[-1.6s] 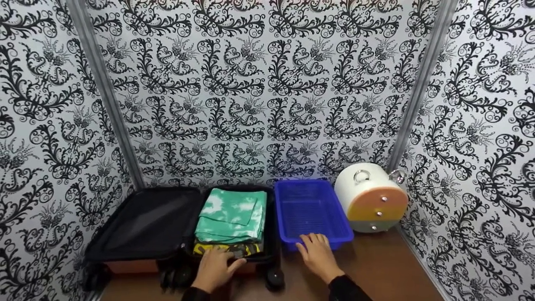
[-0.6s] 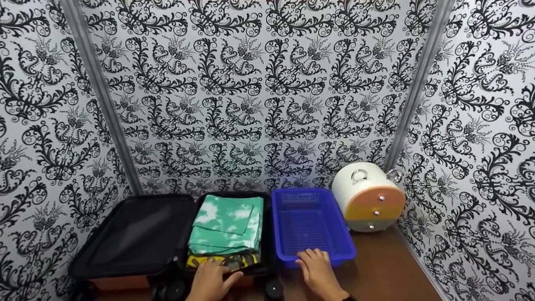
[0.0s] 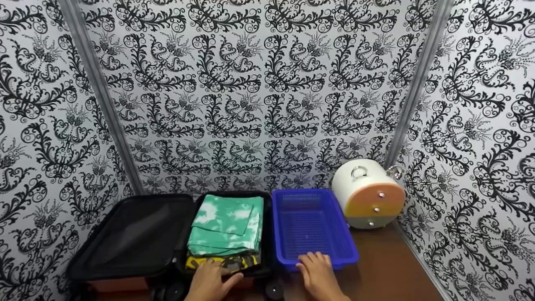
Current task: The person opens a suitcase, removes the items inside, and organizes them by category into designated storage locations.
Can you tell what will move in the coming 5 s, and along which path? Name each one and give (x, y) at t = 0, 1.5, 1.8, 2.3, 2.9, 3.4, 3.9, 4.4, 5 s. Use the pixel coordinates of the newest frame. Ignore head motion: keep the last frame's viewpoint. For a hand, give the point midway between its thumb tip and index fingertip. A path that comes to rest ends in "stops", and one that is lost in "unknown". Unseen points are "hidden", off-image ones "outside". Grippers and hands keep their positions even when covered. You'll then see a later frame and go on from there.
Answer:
green tie-dye garment: (227, 224) (227, 224) (227, 224) (227, 224) (227, 224) (222, 224) (221, 220) (231, 214) (251, 210)
left hand: (239, 278) (238, 278) (237, 276) (227, 266) (228, 260) (230, 260) (219, 247) (207, 225) (225, 217)
right hand: (298, 265) (298, 266) (297, 264) (283, 239) (262, 224) (253, 225) (250, 217) (256, 207) (277, 203)

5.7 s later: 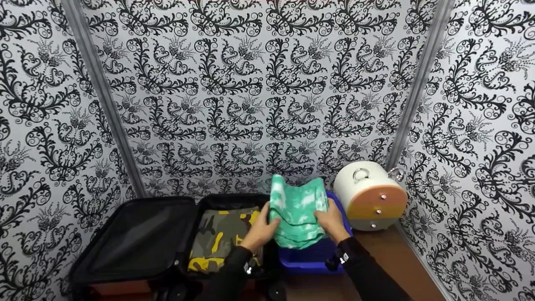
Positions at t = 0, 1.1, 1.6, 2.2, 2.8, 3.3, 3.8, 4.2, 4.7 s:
green tie-dye garment: (298, 212) (308, 229) (313, 231) stops
yellow and gray camouflage garment: (222, 239) (222, 239) (222, 239) (222, 239) (224, 236) (228, 234) (228, 221) (238, 215) (256, 210)
left hand: (275, 211) (299, 232) (273, 240) (240, 255) (222, 247) (215, 244) (211, 237) (211, 231) (234, 231)
right hand: (322, 208) (330, 221) (300, 218) (262, 232) (257, 235) (254, 232) (245, 212) (254, 201) (274, 191)

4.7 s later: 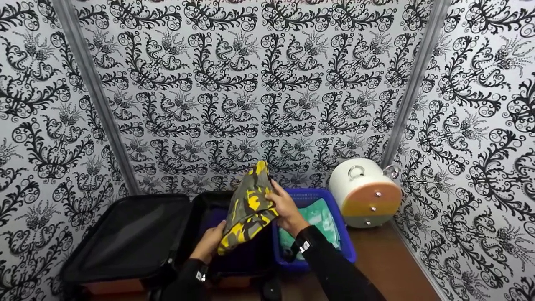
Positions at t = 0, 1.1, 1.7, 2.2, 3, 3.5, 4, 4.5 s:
yellow and gray camouflage garment: (250, 209) (297, 207) (305, 224) (303, 223) (301, 229) stops
purple garment: (238, 258) (238, 258) (238, 258) (238, 258) (238, 258) (238, 258) (220, 240) (221, 238)
left hand: (229, 229) (272, 204) (288, 225) (277, 227) (225, 243) (210, 242) (210, 243) (208, 246)
right hand: (269, 188) (327, 201) (331, 216) (328, 209) (256, 235) (249, 248) (243, 238) (235, 233)

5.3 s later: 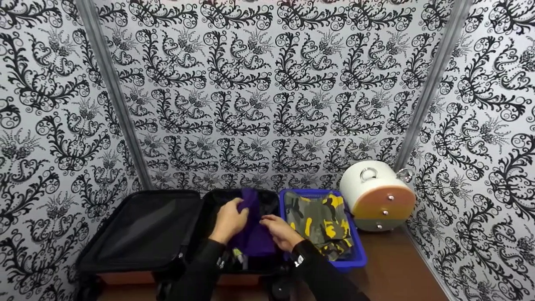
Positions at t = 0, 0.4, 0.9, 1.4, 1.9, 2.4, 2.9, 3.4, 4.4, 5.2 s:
blue plastic basket: (321, 228) (321, 228) (321, 228) (321, 228) (321, 228) (321, 228) (321, 228) (320, 227) (313, 211) (314, 207)
purple garment: (252, 226) (275, 202) (310, 199) (319, 224) (317, 222) (319, 206) stops
left hand: (247, 207) (266, 195) (288, 201) (302, 235) (288, 235) (258, 263) (248, 275) stops
right hand: (261, 223) (289, 205) (330, 197) (336, 219) (330, 215) (319, 247) (313, 265) (313, 268) (308, 243) (308, 239)

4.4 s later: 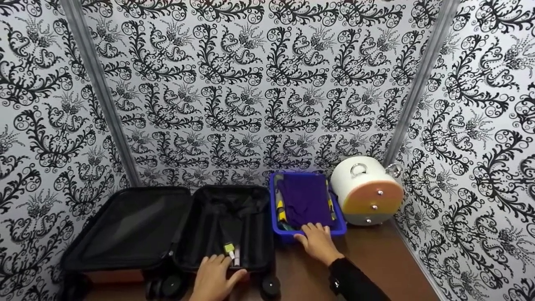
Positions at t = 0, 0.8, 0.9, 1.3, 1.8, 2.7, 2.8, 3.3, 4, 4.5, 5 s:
round white drawer organizer: (367, 191) (367, 191) (367, 191) (367, 191) (367, 191) (362, 191) (363, 192) (368, 201) (380, 217) (385, 230) (387, 244)
orange drawer: (376, 192) (376, 192) (376, 192) (376, 192) (376, 192) (376, 192) (376, 192) (376, 192) (388, 220) (389, 228) (381, 237)
right hand: (300, 238) (300, 234) (300, 234) (303, 228) (343, 180) (363, 170) (362, 170) (365, 177) (374, 192) (378, 198) (379, 207)

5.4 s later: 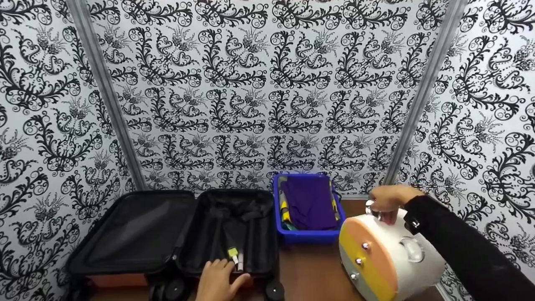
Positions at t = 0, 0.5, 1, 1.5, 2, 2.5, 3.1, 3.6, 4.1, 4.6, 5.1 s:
round white drawer organizer: (390, 255) (371, 259) (356, 260) stops
orange drawer: (369, 245) (342, 246) (326, 246) (325, 246) (325, 246) (325, 246) (325, 246) (326, 245) (322, 248) (313, 252) (311, 252)
left hand: (243, 274) (244, 273) (243, 273) (244, 275) (243, 274) (245, 273) (290, 258) (326, 246) (319, 245) (300, 245) (294, 247)
right hand: (375, 216) (356, 217) (343, 217) (340, 216) (339, 218) stops

